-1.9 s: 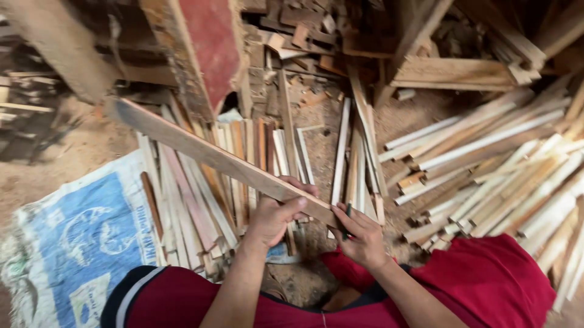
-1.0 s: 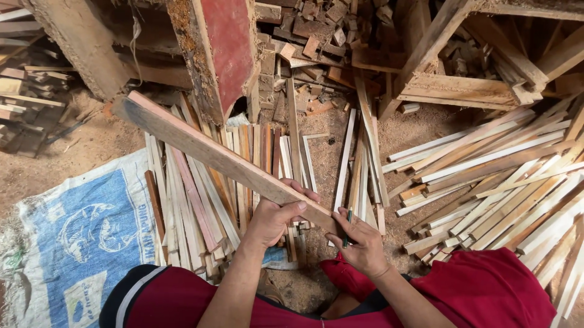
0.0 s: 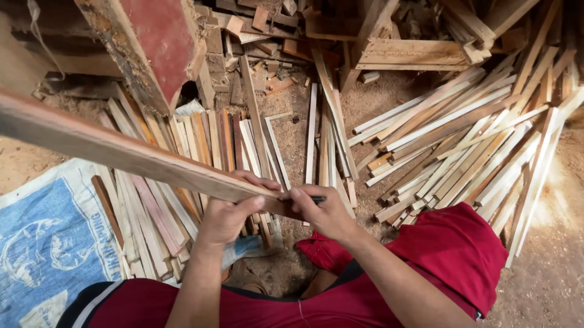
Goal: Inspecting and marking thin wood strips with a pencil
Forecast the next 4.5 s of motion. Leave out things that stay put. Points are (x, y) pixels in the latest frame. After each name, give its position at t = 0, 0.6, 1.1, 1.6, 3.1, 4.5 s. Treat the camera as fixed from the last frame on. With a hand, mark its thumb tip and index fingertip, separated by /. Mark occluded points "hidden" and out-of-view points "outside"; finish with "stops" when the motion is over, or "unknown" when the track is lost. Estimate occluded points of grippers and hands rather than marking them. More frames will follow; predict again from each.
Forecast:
green pencil: (310, 198) (331, 196) (285, 165) (286, 145) (322, 204) (319, 206)
long brown wood slat with dark tip: (155, 165) (175, 170) (257, 179) (262, 172) (187, 166) (200, 167)
pink wood strip: (155, 149) (175, 157) (248, 153) (254, 141) (187, 153) (198, 152)
left hand: (268, 202)/(261, 184) (274, 203)/(267, 192) (317, 236)/(324, 227) (315, 231)/(318, 213) (287, 197)/(282, 180) (282, 204)/(278, 187)
right hand: (294, 193)/(285, 202) (317, 190)/(310, 180) (265, 163)/(248, 149) (262, 139)/(245, 130) (301, 206)/(304, 185) (306, 222)/(307, 204)

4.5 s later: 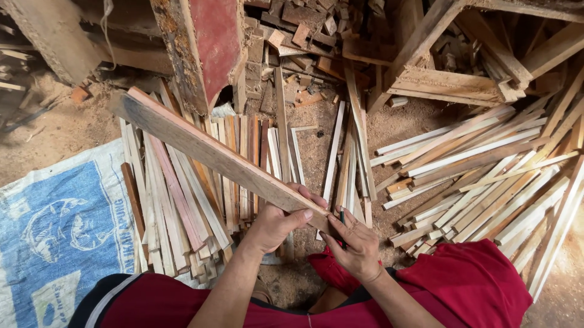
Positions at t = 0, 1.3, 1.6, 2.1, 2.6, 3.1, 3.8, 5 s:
green pencil: (343, 221) (332, 207) (318, 187) (375, 206) (371, 206) (356, 208) (352, 217) (353, 212)
long brown wood slat with dark tip: (233, 170) (249, 174) (259, 177) (221, 170) (216, 169) (230, 157) (212, 162) (191, 140)
pink wood strip: (233, 156) (255, 161) (267, 163) (225, 157) (222, 156) (234, 145) (219, 149) (197, 127)
left hand: (310, 215)/(308, 198) (331, 227)/(322, 233) (331, 237)/(330, 241) (306, 210)/(304, 195) (324, 219)/(320, 200) (328, 218)/(324, 195) (313, 210)/(308, 190) (317, 217)/(315, 202)
right hand: (327, 236)/(331, 219) (313, 196)/(300, 208) (296, 176)/(284, 186) (363, 196)/(353, 194) (374, 196)/(359, 197) (352, 196)/(339, 201) (337, 210)/(328, 220) (340, 206)/(332, 214)

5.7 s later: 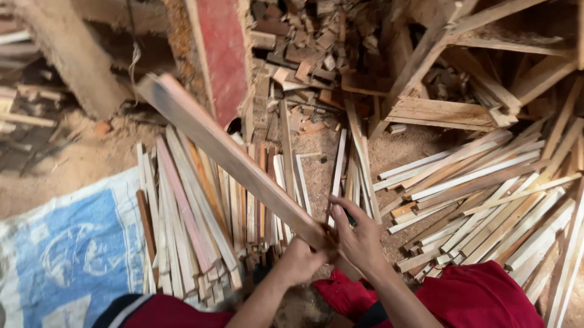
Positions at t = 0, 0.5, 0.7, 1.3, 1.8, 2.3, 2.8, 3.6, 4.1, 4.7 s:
green pencil: (349, 217) (314, 227) (313, 224) (311, 213) hidden hidden hidden hidden hidden (399, 225)
long brown wood slat with dark tip: (246, 178) (160, 173) (134, 179) (222, 157) (306, 185) (297, 190) (294, 189) (322, 188) (341, 185) (395, 144)
pink wood strip: (250, 164) (219, 181) (216, 177) (213, 184) stops
white wood strip: (337, 182) (337, 182) (337, 182) (337, 182) (337, 182) (344, 179) (341, 178) (308, 182) (322, 170) (242, 198)
left hand: (337, 251)/(338, 248) (255, 216)/(242, 206) (222, 210)/(213, 200) (260, 206)/(266, 197) (312, 221)/(315, 219) (306, 227)/(308, 225) (303, 212)/(297, 194) (317, 227)/(330, 232) (333, 238)/(344, 239) (310, 225)/(309, 214)
right hand: (335, 211)/(329, 199) (302, 225)/(298, 225) (263, 221)/(261, 217) (302, 213)/(296, 208) (323, 235)/(330, 238) (329, 236)/(333, 238) (328, 227)/(325, 225) (324, 249)/(311, 258) (329, 245)/(318, 234) (381, 222)/(385, 210)

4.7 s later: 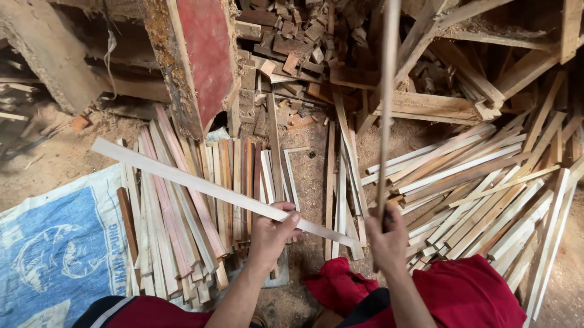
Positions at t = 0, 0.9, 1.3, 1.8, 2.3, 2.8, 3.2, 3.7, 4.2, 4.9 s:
green pencil: (387, 219) (340, 228) (339, 228) (338, 224) (336, 226) (337, 222) (383, 222) (297, 188) (289, 171) (303, 180)
long brown wood slat with dark tip: (385, 137) (236, 189) (236, 192) (219, 188) (198, 191) (202, 187) (201, 197) (264, 204) (277, 209) (283, 208)
white wood strip: (224, 194) (239, 183) (236, 182) (223, 176) (202, 178) (207, 176) (205, 186) (259, 180) (252, 156) (262, 161)
left hand: (297, 219)/(296, 207) (300, 227)/(298, 210) (293, 221)/(291, 207) (299, 223)/(293, 208) (283, 212)/(274, 198) (283, 214)/(273, 201) (253, 206)/(244, 193) (318, 245)/(315, 247) (323, 255)/(324, 260) (329, 261)/(333, 244)
right hand: (369, 215)/(373, 204) (325, 246)/(328, 229) (323, 244)/(325, 228) (334, 217)/(318, 213) (326, 224)/(318, 225) (326, 217)/(318, 218) (376, 217)/(367, 223) (287, 191)/(274, 174) (275, 173)/(261, 161) (286, 177)/(274, 172)

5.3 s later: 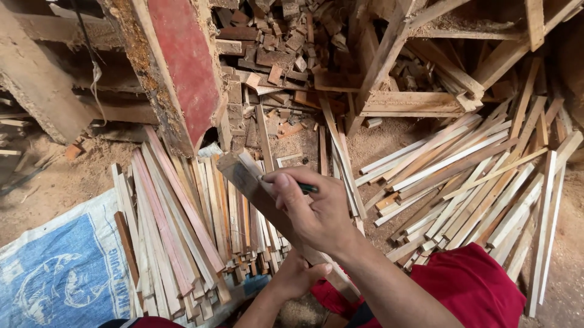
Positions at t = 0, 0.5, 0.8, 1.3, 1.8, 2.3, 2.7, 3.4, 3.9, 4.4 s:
green pencil: (296, 185) (290, 184) (304, 208) (297, 205) (301, 221) (311, 228) (317, 230) (349, 218) (291, 238) (227, 237)
long brown wood slat with dark tip: (282, 221) (282, 222) (261, 209) (263, 210) (241, 204) (214, 200) (208, 195) (196, 209) (142, 215) (162, 223)
white wood strip: (256, 172) (252, 163) (259, 193) (262, 193) (244, 192) (221, 188) (213, 184) (200, 198) (193, 191) (177, 183)
left hand: (325, 270)/(330, 248) (325, 273)/(328, 248) (321, 258)/(315, 251) (321, 257)/(312, 258) (309, 251)/(309, 238) (312, 243)/(304, 227) (303, 240)/(299, 218) (256, 219)/(248, 203) (187, 219)/(171, 208) (171, 224)/(168, 213)
right hand: (279, 184)/(267, 181) (274, 184)/(262, 175) (284, 208)/(277, 215) (281, 205)/(275, 207) (283, 222)/(273, 220) (298, 229)/(287, 229) (303, 228)/(294, 231) (336, 214)/(326, 211) (276, 241)/(272, 237) (215, 239)/(215, 230)

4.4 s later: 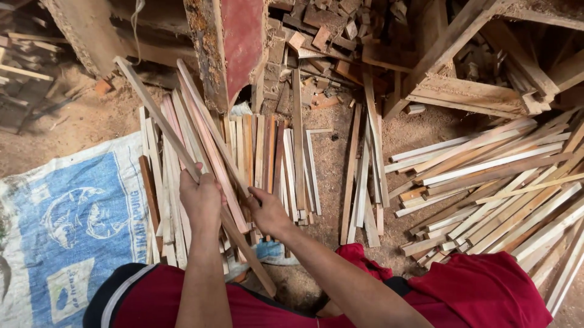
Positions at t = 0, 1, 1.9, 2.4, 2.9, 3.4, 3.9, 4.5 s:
green pencil: (256, 200) (303, 209) (336, 240) (363, 193) (393, 191) (367, 194) (374, 246) (364, 242)
long brown wood slat with dark tip: (196, 175) (243, 153) (317, 127) (365, 108) (380, 117) (363, 126) (377, 165) (370, 149)
white wood strip: (217, 137) (241, 140) stops
tan wood strip: hidden hidden hidden hidden hidden hidden (336, 173) (328, 184)
left hand: (206, 178)/(202, 166) (259, 169)/(259, 161) (327, 203)/(333, 195) (341, 211)/(335, 188) (342, 215)/(336, 193) (335, 214)/(332, 196) (339, 196)/(329, 186) (336, 201)/(333, 201)
right hand: (246, 200)/(245, 191) (292, 201)/(283, 203) (316, 236)/(328, 220) (352, 184)/(368, 179) (385, 191)/(396, 181) (359, 196)/(361, 194) (350, 242)/(350, 226) (354, 233)/(352, 224)

